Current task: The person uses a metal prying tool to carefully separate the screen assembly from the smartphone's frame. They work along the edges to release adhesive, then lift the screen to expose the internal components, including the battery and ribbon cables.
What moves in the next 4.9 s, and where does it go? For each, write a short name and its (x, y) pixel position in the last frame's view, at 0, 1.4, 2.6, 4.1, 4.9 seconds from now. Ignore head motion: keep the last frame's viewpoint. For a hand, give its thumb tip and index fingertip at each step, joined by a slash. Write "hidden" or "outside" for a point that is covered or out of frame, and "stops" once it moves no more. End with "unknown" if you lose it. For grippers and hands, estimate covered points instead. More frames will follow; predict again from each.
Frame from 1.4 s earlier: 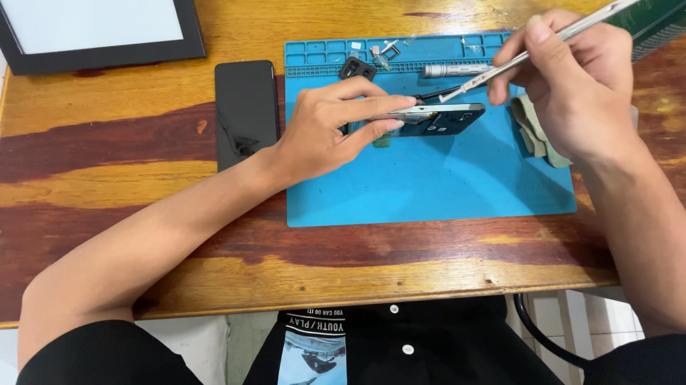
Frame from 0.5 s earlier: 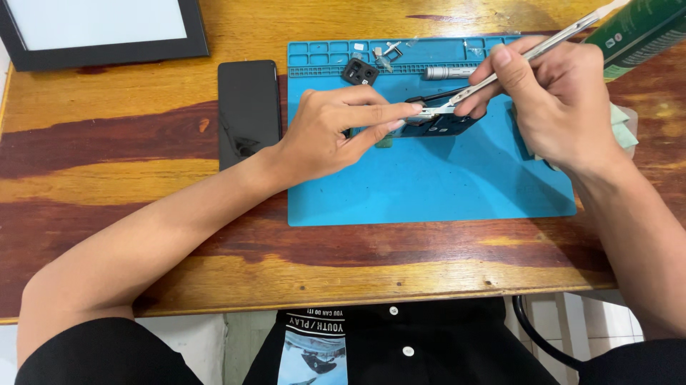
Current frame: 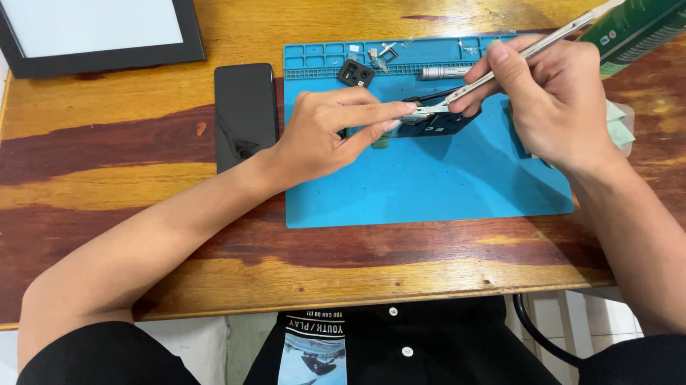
silver metal prying tool: (530, 52) (511, 75) (516, 72) (520, 59) (482, 108)
left hand: (390, 125)/(410, 107) (393, 125)/(408, 94) (392, 129)/(407, 103) (392, 136)/(408, 111) (394, 138)/(403, 111)
right hand: (494, 48)/(470, 78) (498, 68)/(473, 90) (515, 59)/(486, 87) (485, 60)/(464, 86) (459, 104)/(447, 89)

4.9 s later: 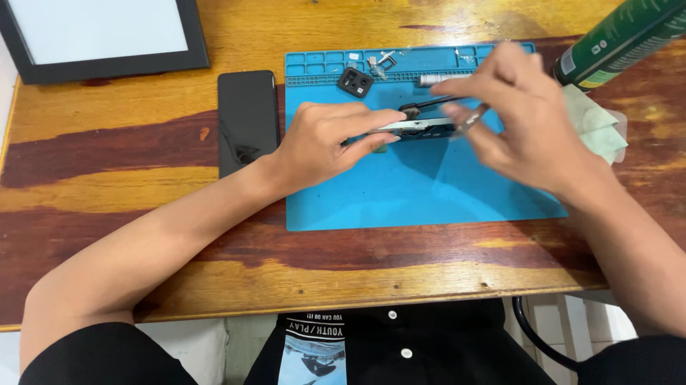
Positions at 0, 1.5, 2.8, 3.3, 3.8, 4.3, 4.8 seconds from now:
silver metal prying tool: (477, 113) (429, 138) (523, 62) (499, 69) (501, 65) (495, 70) (519, 69)
right hand: (454, 109)/(442, 95) (429, 126)/(421, 112) (495, 69)/(504, 67) (494, 75)/(498, 69) (499, 72)/(500, 67) (495, 66)/(482, 66) (508, 52)/(491, 82)

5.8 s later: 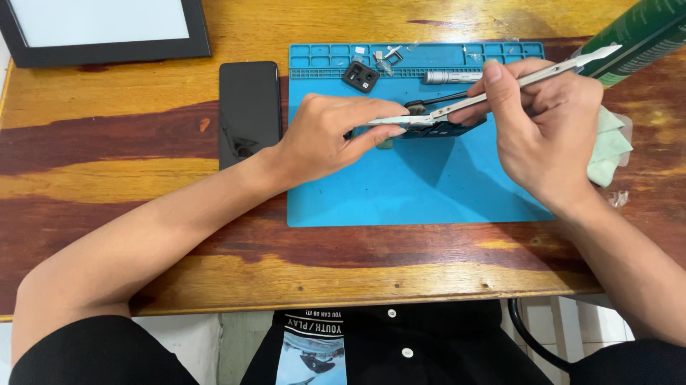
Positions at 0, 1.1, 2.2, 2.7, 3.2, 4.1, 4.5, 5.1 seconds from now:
opened smartphone with exposed battery: (416, 125) (408, 125) (420, 128) (422, 126) (420, 143) (392, 110) (404, 113) (409, 113)
silver metal prying tool: (521, 82) (452, 138) hidden (504, 65) (508, 80) (493, 72) stops
black cleaning brush: (450, 97) (450, 97) (450, 97) (450, 97) (450, 97) (514, 18) (494, 71) (502, 72)
left hand: (397, 135)/(401, 115) (397, 137)/(397, 116) (401, 142)/(398, 122) (400, 138)/(398, 122) (401, 153)/(400, 142) (388, 115)/(382, 78) (392, 158)/(390, 80) (392, 152)/(398, 84)
right hand: (490, 67)/(475, 97) (419, 137)/(419, 115) (495, 105)/(496, 110) (502, 73)/(502, 69) (491, 90)/(506, 76) (526, 42)/(516, 23) (507, 41)/(534, 77) (526, 46)/(549, 66)

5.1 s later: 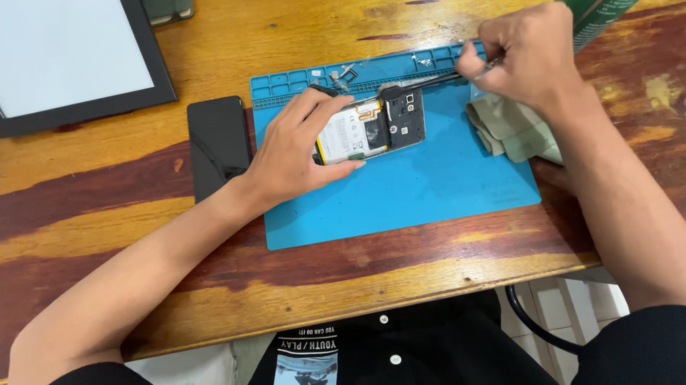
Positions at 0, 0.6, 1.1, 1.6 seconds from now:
black cleaning brush: (442, 78) (430, 85) (457, 26) (447, 54)
right hand: (471, 47)/(496, 62) (452, 53)/(478, 68) (452, 49)/(486, 62) (444, 61)/(445, 23)

